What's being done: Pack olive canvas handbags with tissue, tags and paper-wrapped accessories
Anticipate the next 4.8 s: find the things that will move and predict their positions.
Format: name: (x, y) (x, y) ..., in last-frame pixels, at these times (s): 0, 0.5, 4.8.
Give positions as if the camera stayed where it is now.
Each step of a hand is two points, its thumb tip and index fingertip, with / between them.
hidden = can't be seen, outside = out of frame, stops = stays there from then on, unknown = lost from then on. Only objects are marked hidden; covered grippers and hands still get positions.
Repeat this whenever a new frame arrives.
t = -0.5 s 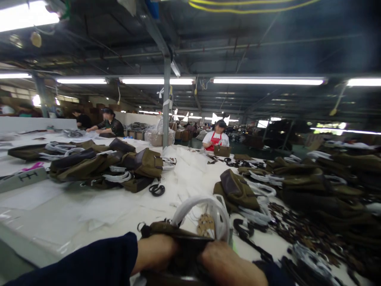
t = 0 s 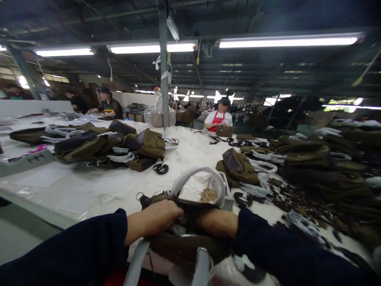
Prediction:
olive canvas handbag with wrapped handles: (183, 232) (181, 229) (162, 227)
left hand: (173, 219)/(177, 223) (169, 210)/(172, 213) (138, 197)/(136, 197)
right hand: (198, 225)/(197, 231) (207, 237)/(203, 239) unknown

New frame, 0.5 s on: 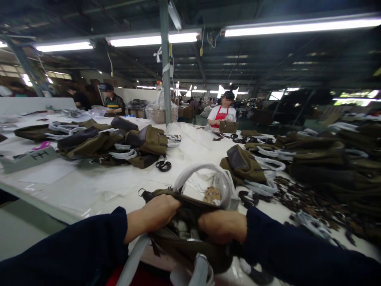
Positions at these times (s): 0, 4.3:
olive canvas handbag with wrapped handles: (186, 230) (166, 229)
left hand: (174, 210)/(176, 213) (141, 197)/(139, 197)

